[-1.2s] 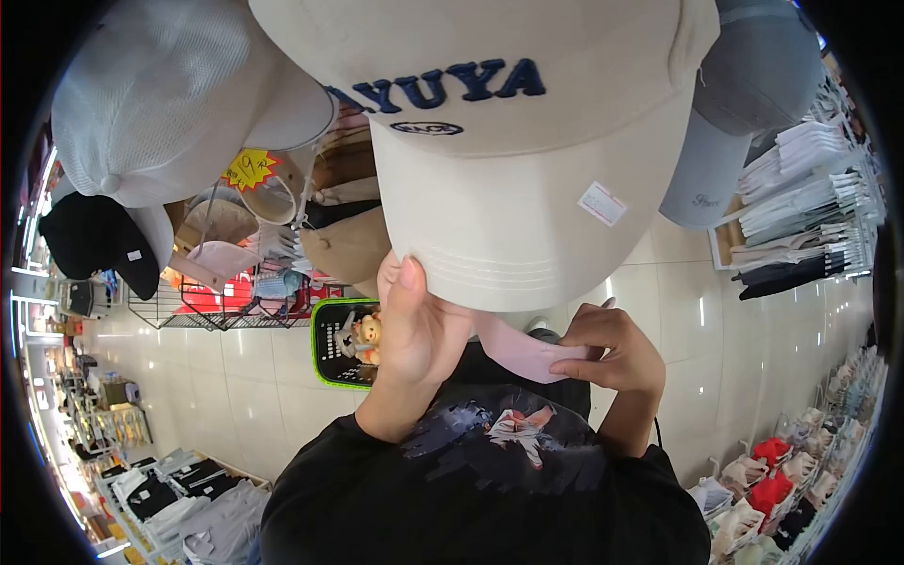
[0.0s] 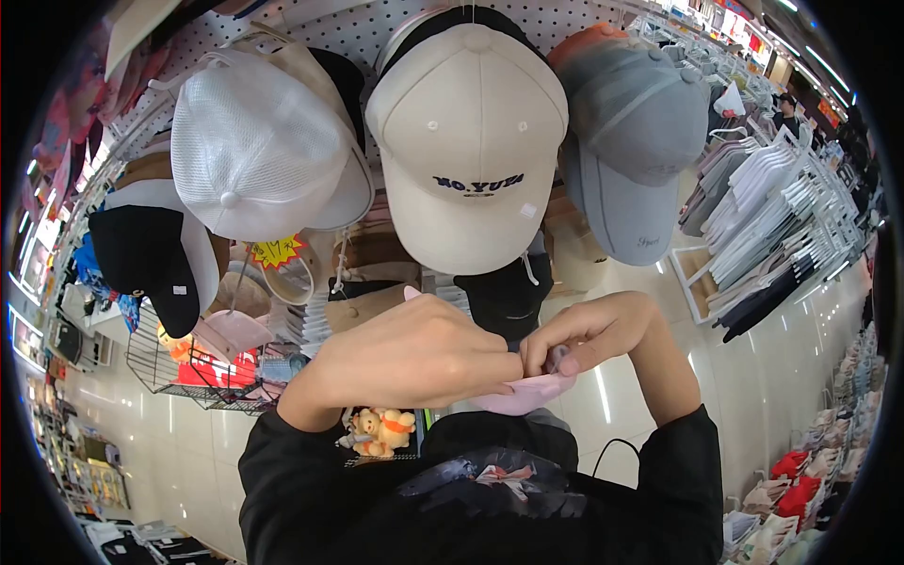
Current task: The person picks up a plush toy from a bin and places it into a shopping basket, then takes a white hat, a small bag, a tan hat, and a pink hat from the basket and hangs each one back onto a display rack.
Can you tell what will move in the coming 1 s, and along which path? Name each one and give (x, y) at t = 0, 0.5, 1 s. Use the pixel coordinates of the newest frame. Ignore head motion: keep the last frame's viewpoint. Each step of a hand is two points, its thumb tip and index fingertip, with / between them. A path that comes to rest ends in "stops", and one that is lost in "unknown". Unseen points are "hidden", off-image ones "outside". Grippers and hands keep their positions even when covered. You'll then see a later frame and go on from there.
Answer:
pink baseball cap: (520, 391) (511, 248) (479, 144)
left hand: (498, 390)/(494, 376) (499, 223)/(482, 199) (463, 57)/(458, 54)
right hand: (553, 365)/(548, 381) (543, 126)/(534, 104) outside

